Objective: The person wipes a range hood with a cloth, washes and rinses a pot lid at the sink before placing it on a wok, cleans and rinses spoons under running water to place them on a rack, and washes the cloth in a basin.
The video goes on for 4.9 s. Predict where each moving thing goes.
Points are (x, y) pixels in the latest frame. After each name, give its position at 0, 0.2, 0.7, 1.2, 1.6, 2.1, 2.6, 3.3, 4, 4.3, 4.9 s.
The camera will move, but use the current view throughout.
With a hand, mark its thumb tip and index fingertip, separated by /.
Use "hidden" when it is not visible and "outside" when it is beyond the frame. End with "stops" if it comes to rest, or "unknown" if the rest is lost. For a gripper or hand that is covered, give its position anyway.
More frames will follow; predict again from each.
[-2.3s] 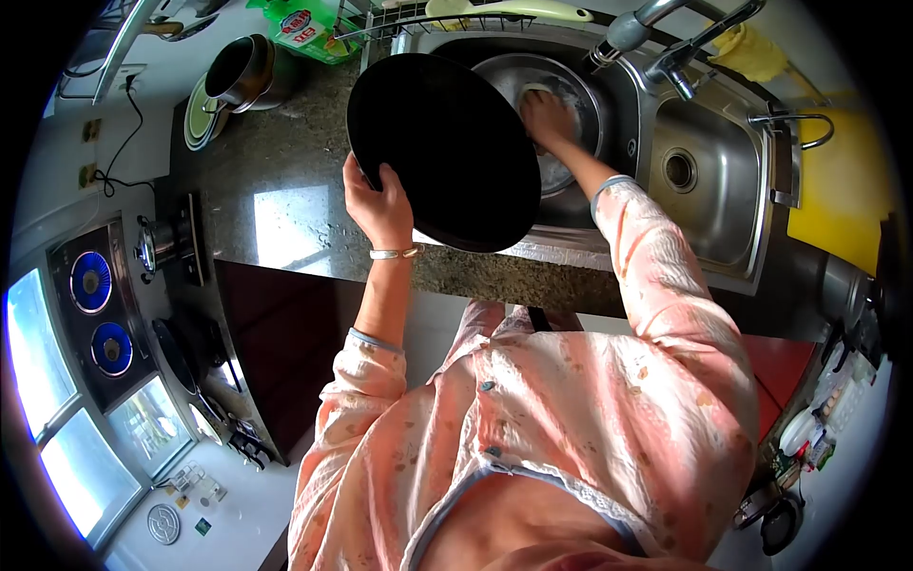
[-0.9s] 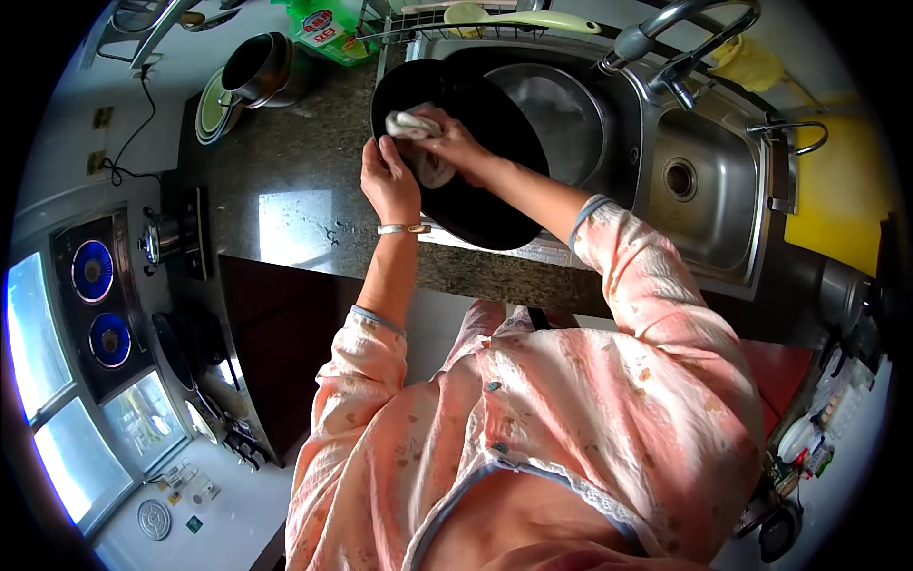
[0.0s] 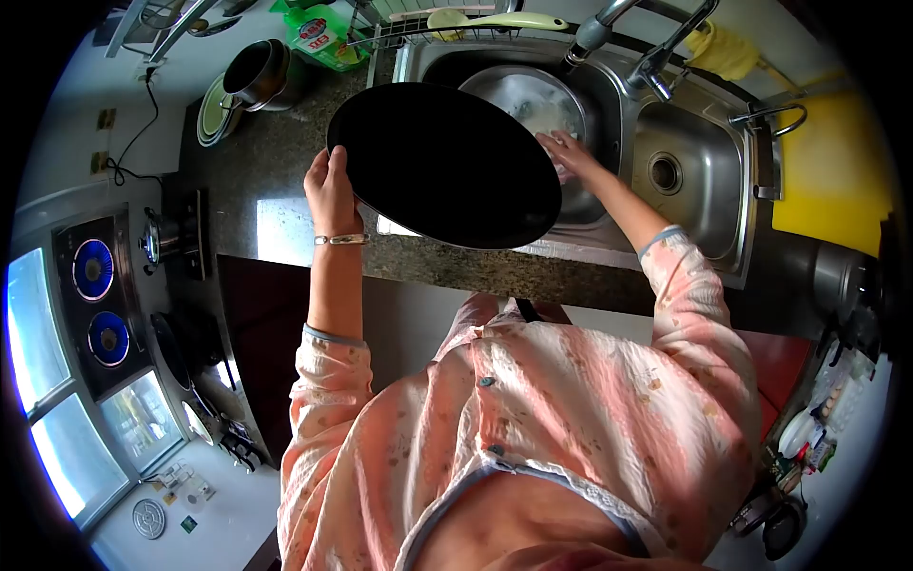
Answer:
black pot lid with knob: (444, 164) (474, 183) (476, 203) (373, 186) (434, 177) (456, 149) (442, 132) (435, 146) (443, 147) (452, 141) (441, 147)
white dishcloth: (542, 120) (542, 120) (542, 120) (539, 149) (541, 154) (535, 110) (456, 132) (426, 88) (511, 152) (535, 133) (552, 142)
left hand: (339, 145)/(351, 150) (361, 161)/(368, 161) (399, 245)/(368, 251) (294, 273)/(323, 266) (350, 205)/(377, 195) (377, 139)/(415, 147) (381, 130)/(398, 120) (380, 139)/(397, 146) (390, 140)/(395, 142) (388, 145)/(389, 144) (376, 143)/(385, 144)
right hand: (538, 139)/(548, 135) (561, 179)/(555, 174) (585, 139)/(554, 153) (547, 150)/(556, 133) (538, 159)/(534, 139) (537, 106)/(542, 80) (463, 178)/(441, 143) (396, 77)/(401, 64) (510, 174)/(512, 152) (522, 107)/(518, 104) (543, 100)/(543, 103)

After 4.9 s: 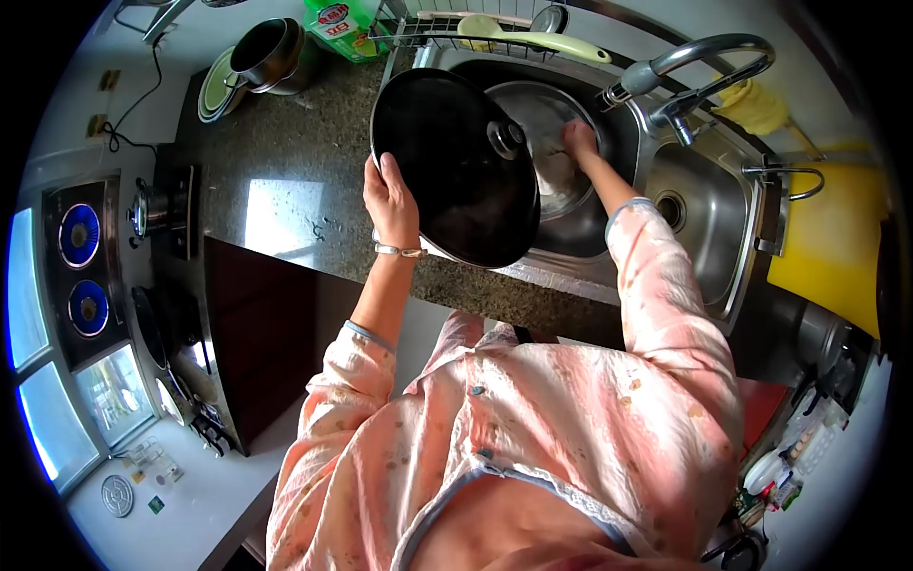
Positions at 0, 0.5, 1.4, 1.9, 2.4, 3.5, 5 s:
black pot lid with knob: (455, 167) (435, 175) (457, 174) (450, 167) (462, 169) (428, 183) (529, 193)
white dishcloth: (562, 166) (541, 186) (421, 90) (527, 139) (532, 178) (540, 180) hidden
left hand: (386, 154)/(395, 155) (364, 150)/(375, 148) (410, 160)/(406, 148) (407, 164)/(402, 146) (406, 159)/(415, 162) (345, 195)/(355, 187) (408, 166)/(443, 167)
right hand: (561, 122)/(559, 125) (533, 187)/(531, 155) (419, 105)/(415, 78) (500, 106)/(495, 108) (526, 186)/(538, 165) (543, 166)/(531, 161) (698, 153)/(693, 154)

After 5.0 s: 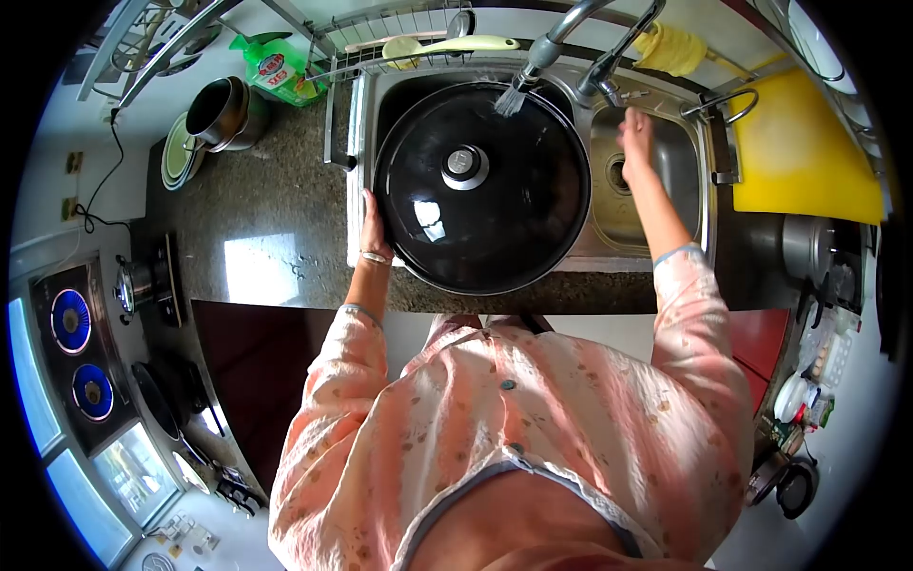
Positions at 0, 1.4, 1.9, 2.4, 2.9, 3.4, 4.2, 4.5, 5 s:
black pot lid with knob: (481, 187) (492, 162) (416, 211) (359, 211) (493, 204) (522, 165) (442, 193) (461, 212) (514, 206)
left hand: (365, 188)/(398, 183) (409, 123)/(407, 124) (316, 160)/(331, 165) (317, 158)/(318, 159) (470, 285)/(497, 264) (447, 213)/(444, 210) (383, 221)/(377, 212) (391, 234)/(388, 234) (421, 237)/(426, 241)
right hand: (629, 107)/(625, 111) (595, 149)/(584, 151) (528, 187)/(520, 187) (547, 173)/(535, 174) (582, 184)/(577, 186) (613, 182)/(615, 172) (605, 84)/(643, 92) (593, 107)/(621, 90) (617, 157)/(608, 130)

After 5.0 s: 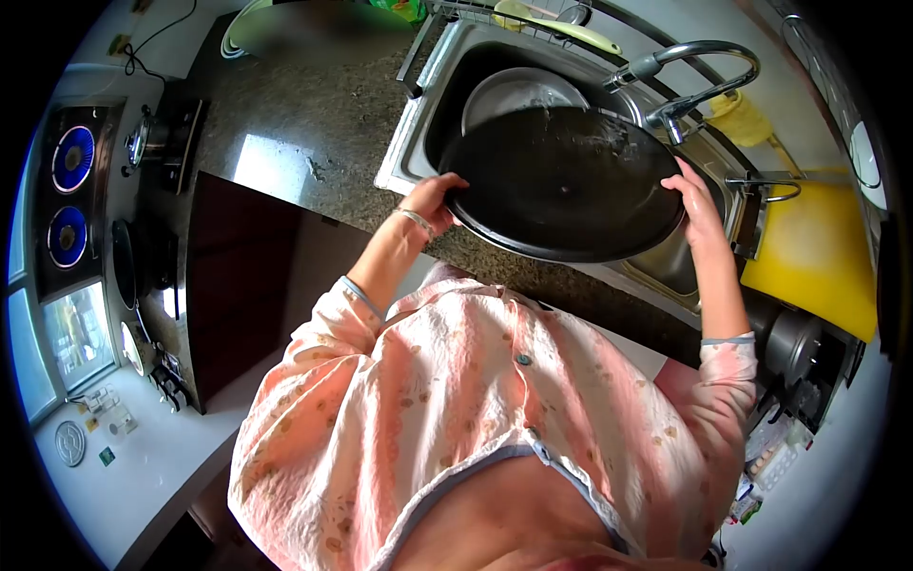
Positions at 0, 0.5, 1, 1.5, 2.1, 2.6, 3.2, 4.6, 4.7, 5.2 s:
black pot lid with knob: (562, 184) (594, 221) (624, 247) (593, 155) (526, 171) (354, 159) (147, 235) (128, 263) stops
left hand: (465, 178)/(467, 184) (492, 209)/(498, 216) (526, 214)/(533, 220) (464, 207)/(478, 216) (355, 240)/(360, 214) (232, 265)/(237, 254) (190, 331)/(192, 326) (159, 364)/(162, 368) (162, 356)/(165, 364) (168, 352)/(172, 357)
right hand: (667, 181)/(665, 158) (696, 219)/(699, 195) (648, 254)/(640, 233) (599, 216)/(607, 209) (530, 226)/(551, 211) (310, 160)/(316, 137) (115, 249)/(109, 242) (106, 274)/(98, 265) (104, 275)/(98, 265) (104, 282)/(99, 276)

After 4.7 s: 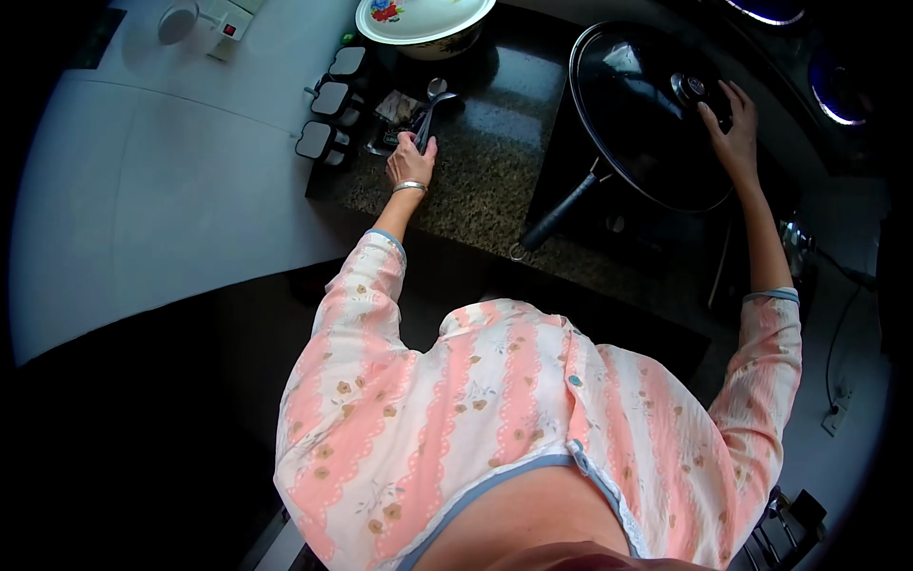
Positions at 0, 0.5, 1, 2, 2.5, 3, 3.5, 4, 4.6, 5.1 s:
white dishcloth: (614, 529) (614, 529) (614, 529) (614, 529) (614, 529) (614, 529) (614, 529) (614, 529) (613, 526) (607, 548)
pair of metal spoons: (431, 110) (435, 106) (454, 117) (445, 79) (698, 393) (619, 541) (614, 546) (616, 535) (626, 527) (622, 536)
left hand: (433, 139)/(410, 137) (441, 150)/(424, 147) (430, 150)/(423, 155) (445, 126)/(454, 147) (671, 414)/(658, 439) (611, 547)/(596, 557) (615, 550)/(603, 549) (615, 542)/(609, 536) (615, 538)/(609, 535) (612, 547)/(609, 545)
right hand: (703, 106)/(722, 82) (718, 164)/(731, 137) (705, 242)/(716, 218) (692, 292)/(699, 272) (699, 429)/(695, 405) (613, 559)/(620, 550) (607, 559)/(608, 554) (613, 542)/(611, 539) (606, 524)/(617, 523) (612, 555)/(616, 548)

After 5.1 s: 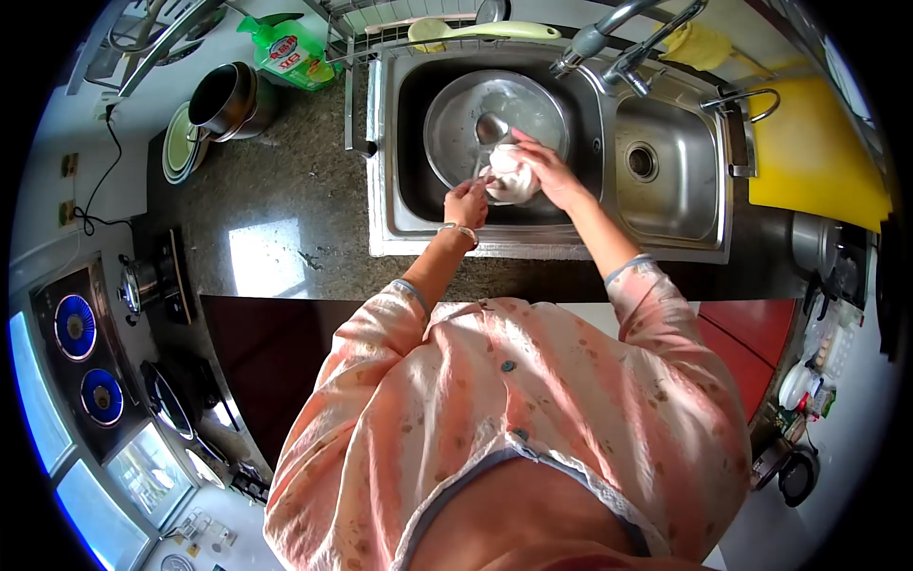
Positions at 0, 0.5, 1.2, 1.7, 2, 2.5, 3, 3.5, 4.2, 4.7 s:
white dishcloth: (511, 173) (509, 179) (496, 177) (489, 173) (496, 178) (506, 158) (498, 155) (495, 172) (508, 155) (477, 165)
pair of metal spoons: (488, 141) (498, 148) (447, 151) (478, 156) (480, 164) (448, 164) (454, 166) (482, 156) (464, 165) (473, 186)
left hand: (484, 178)/(492, 181) (486, 186)/(496, 191) (444, 192)/(461, 199) (482, 193)/(491, 193) (477, 202)/(489, 205) (440, 206)/(457, 205) (455, 203)/(467, 202) (479, 199)/(489, 203) (447, 190)/(444, 192) (471, 200)/(486, 212)
right hand: (518, 153)/(510, 146) (503, 150)/(514, 147) (475, 163)/(480, 156) (484, 169)/(481, 166) (496, 164)/(494, 159) (485, 186)/(476, 170) (507, 139)/(507, 146) (497, 158)/(502, 146) (515, 138)/(520, 128) (488, 164)/(486, 156)

